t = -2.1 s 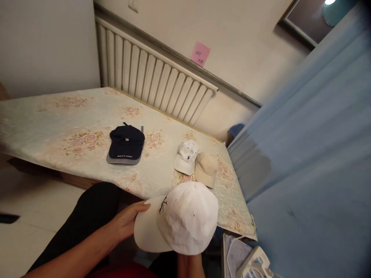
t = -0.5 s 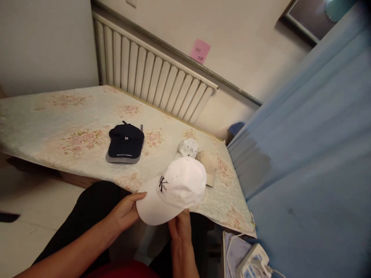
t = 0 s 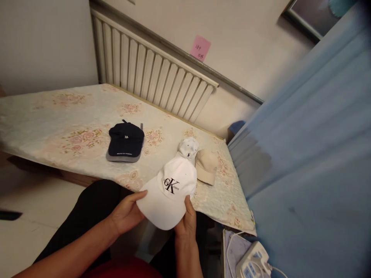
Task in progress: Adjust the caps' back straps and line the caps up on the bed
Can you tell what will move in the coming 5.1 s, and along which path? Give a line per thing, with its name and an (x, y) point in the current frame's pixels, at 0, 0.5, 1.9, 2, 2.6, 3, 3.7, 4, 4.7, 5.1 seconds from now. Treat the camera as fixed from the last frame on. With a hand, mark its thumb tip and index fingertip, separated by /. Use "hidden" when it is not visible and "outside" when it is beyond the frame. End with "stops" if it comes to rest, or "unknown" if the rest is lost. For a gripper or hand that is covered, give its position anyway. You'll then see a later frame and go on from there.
white cap with black CK logo: (170, 192) (164, 198) (159, 207) (158, 207) (149, 209) (153, 204) (165, 201) (165, 199) (169, 197) (171, 201)
left hand: (150, 194)/(157, 188) (151, 179)/(166, 186) (146, 178)/(162, 182) (147, 178)/(163, 183) (143, 176)/(162, 187) (144, 176)/(159, 180) (151, 182)/(157, 172) (151, 183)/(157, 172) (151, 186)/(158, 170) (143, 174)/(158, 171)
right hand: (186, 193)/(178, 188) (185, 194)/(173, 190) (186, 194)/(170, 191) (185, 195)/(169, 192) (167, 220)/(161, 212) (167, 223)/(164, 209) (182, 218)/(175, 212) (181, 224)/(172, 220) (186, 222)/(179, 218) (185, 221)/(180, 218)

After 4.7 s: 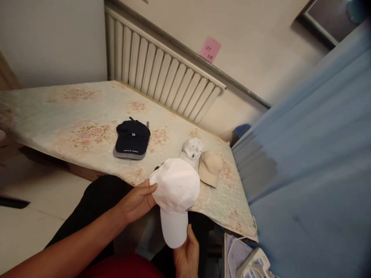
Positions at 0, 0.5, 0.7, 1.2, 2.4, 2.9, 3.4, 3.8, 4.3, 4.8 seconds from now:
white cap with black CK logo: (175, 196) (176, 200) (177, 205) (173, 213) (163, 216) (177, 199) (173, 164) (174, 130) (170, 135) (171, 140)
left hand: (159, 184)/(166, 169) (151, 172)/(166, 170) (153, 175)/(168, 179) (154, 174)/(166, 188) (162, 180)/(164, 187) (154, 172)/(153, 175) (152, 170)/(153, 171) stops
right hand: (190, 222)/(183, 218) (189, 221)/(183, 218) (190, 223)/(185, 218) (192, 220)/(189, 210) (203, 212)/(198, 201) (205, 212)/(205, 209) (185, 185)/(185, 175) (172, 144)/(176, 141) (168, 145)/(170, 146) (169, 151)/(171, 152)

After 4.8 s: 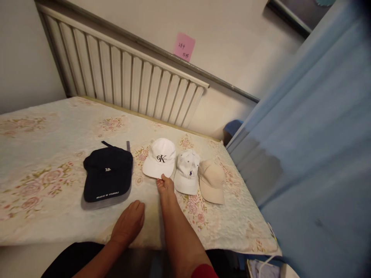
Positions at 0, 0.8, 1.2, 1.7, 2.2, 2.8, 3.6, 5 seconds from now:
right hand: (161, 174)/(164, 175) (162, 180)/(166, 180) (163, 185)/(166, 182) (164, 190)/(171, 184) (164, 195)/(168, 188) (173, 213)/(169, 210) (171, 217)/(166, 213) (171, 218)/(166, 214)

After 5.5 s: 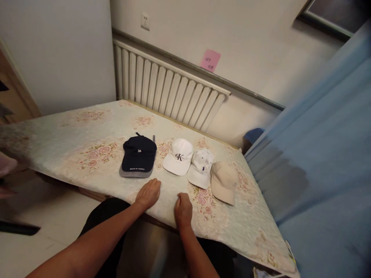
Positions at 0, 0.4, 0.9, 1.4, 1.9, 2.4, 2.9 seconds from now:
left hand: (158, 187)/(159, 189) (158, 187)/(159, 189) (158, 188)/(159, 189) (154, 190)/(156, 192) (136, 173)/(134, 169) (139, 171)/(132, 160) (138, 169)/(132, 158)

